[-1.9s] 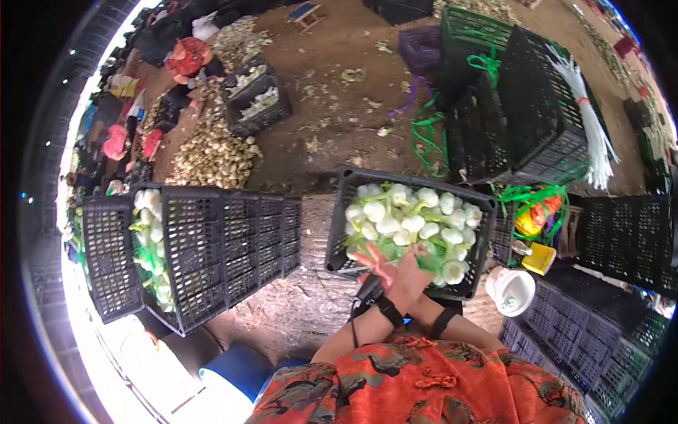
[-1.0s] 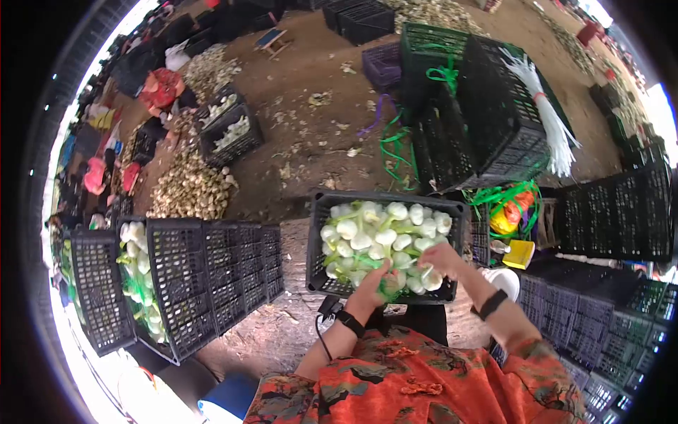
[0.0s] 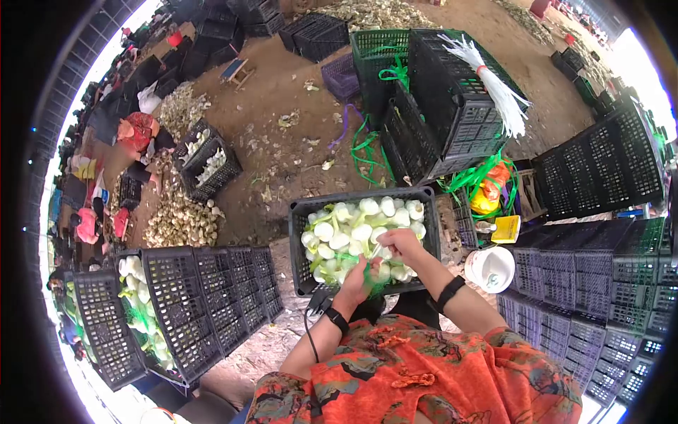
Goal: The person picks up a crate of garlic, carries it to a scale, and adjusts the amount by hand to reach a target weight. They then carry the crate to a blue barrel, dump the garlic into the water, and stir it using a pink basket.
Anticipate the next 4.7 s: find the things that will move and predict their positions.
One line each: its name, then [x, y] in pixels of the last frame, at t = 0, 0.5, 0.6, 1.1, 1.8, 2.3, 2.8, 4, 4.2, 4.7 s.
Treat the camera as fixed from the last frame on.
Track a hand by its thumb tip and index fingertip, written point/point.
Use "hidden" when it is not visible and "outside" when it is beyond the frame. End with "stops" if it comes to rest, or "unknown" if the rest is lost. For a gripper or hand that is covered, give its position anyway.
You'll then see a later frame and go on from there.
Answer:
black crate of garlic: [363, 242] [363, 242] [363, 242] [363, 242] [363, 242] [363, 242] [365, 240] [340, 239] [307, 241] [106, 296]
green mesh net: [373, 273] [375, 274] [376, 271] [373, 271] [368, 270] [373, 270] [377, 263] [360, 246] [330, 244] [60, 298]
left hand: [361, 253]/[379, 260] [362, 255]/[377, 260] [361, 255]/[376, 260] [359, 257]/[371, 260] [359, 254]/[359, 248] [358, 261]/[354, 262] [303, 251]/[293, 251] [283, 247]/[284, 247] [243, 257]/[249, 257] [102, 381]/[104, 376]
right hand: [378, 239]/[377, 238] [390, 249]/[389, 248] [378, 246]/[376, 248] [366, 252]/[369, 259] [367, 252]/[365, 248] [390, 264]/[390, 262] [434, 249]/[438, 243] [418, 233]/[430, 224] [406, 220]/[411, 203] [67, 168]/[70, 152]

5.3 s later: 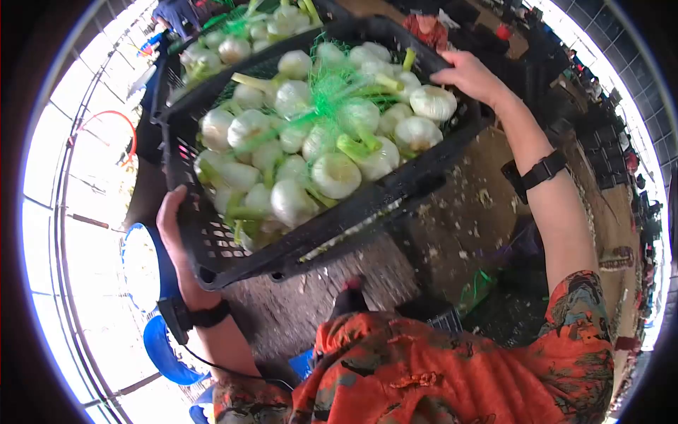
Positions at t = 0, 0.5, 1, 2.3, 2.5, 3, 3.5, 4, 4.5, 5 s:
black crate of garlic: [318, 148] [340, 144] [338, 147] [449, 143] stops
green mesh net: [326, 104] [328, 112] [327, 126] hidden hidden hidden hidden hidden hidden hidden
empty black crate: hidden hidden hidden [438, 339] [438, 339] [438, 339] [440, 338] [449, 367] [439, 370] [441, 369]
left hand: [187, 209]/[190, 196] [179, 191]/[197, 193] [178, 208]/[195, 196] [413, 300]/[408, 296] [372, 278]/[368, 278] [429, 261]/[426, 261] [386, 268]/[382, 269] [434, 279]/[430, 278] [445, 259]/[441, 259] [460, 209]/[457, 210]
right hand: [434, 78]/[438, 74] [447, 90]/[449, 84] [456, 73]/[453, 77] [423, 406]/[421, 405] [432, 398]/[429, 398] [428, 363]/[424, 365] [430, 346]/[426, 349] [443, 382]/[441, 381] [427, 364]/[418, 371] [506, 310]/[499, 313]

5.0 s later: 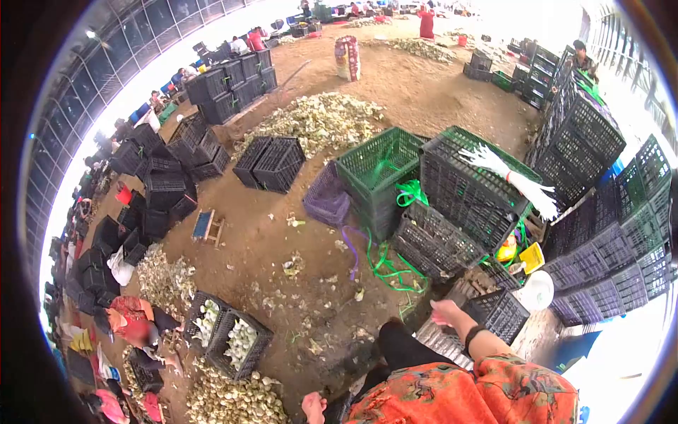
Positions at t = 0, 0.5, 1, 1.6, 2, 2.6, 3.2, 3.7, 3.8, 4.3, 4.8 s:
green crate with net lining: [381, 164] [384, 159] [384, 157] [291, 197] [273, 220] [289, 328] [343, 362] [407, 387] [430, 382] [509, 367] [553, 300]
green crate with net lining: [379, 207] [379, 207] [379, 207] [379, 207] [392, 197] [405, 192] [326, 174] [291, 283] [298, 301] [350, 353] [415, 403]
left hand: [317, 395]/[318, 394] [296, 315]/[299, 319] [291, 205]/[284, 213] [287, 230]/[291, 230] [290, 246]/[283, 250] [317, 328]/[325, 324] [356, 361]/[353, 345] [407, 370]/[397, 366] [429, 352]/[423, 353] [492, 333]/[490, 341] [531, 289]/[531, 290]
right hand: [430, 302]/[432, 309] [375, 185]/[379, 192] [377, 169]/[390, 165] [304, 220]/[316, 207] [367, 195]/[367, 203] [387, 201]/[388, 196] [338, 190]/[342, 187] [290, 264]/[295, 265] [288, 278]/[293, 278] [325, 333]/[322, 342] [392, 398]/[390, 407]

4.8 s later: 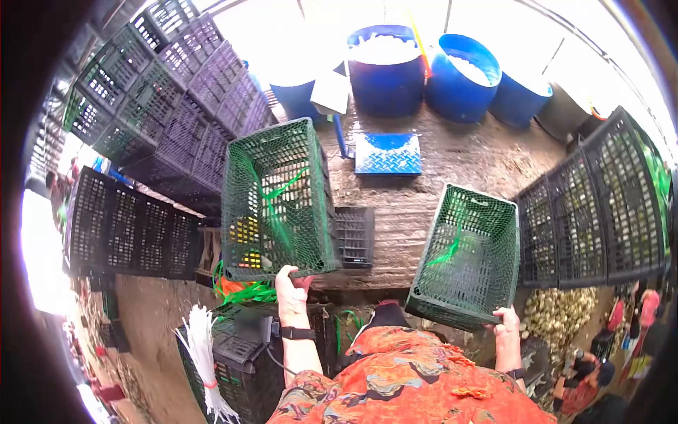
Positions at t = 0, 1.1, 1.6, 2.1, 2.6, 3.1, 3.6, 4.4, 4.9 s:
green crate with net lining: [278, 201] [259, 240] [265, 235] [265, 235] [265, 235] [265, 235] [265, 235] [265, 235] hidden
green crate with net lining: [466, 257] [439, 138] [409, 138] [389, 138] stops
pink plastic basket: hidden hidden hidden hidden [372, 34] [373, 43] [374, 50] [392, 34] [473, 20]
left hand: [293, 268]/[293, 264] [271, 269]/[276, 271] unknown
right hand: [497, 312]/[501, 297] [477, 171]/[478, 168] unknown

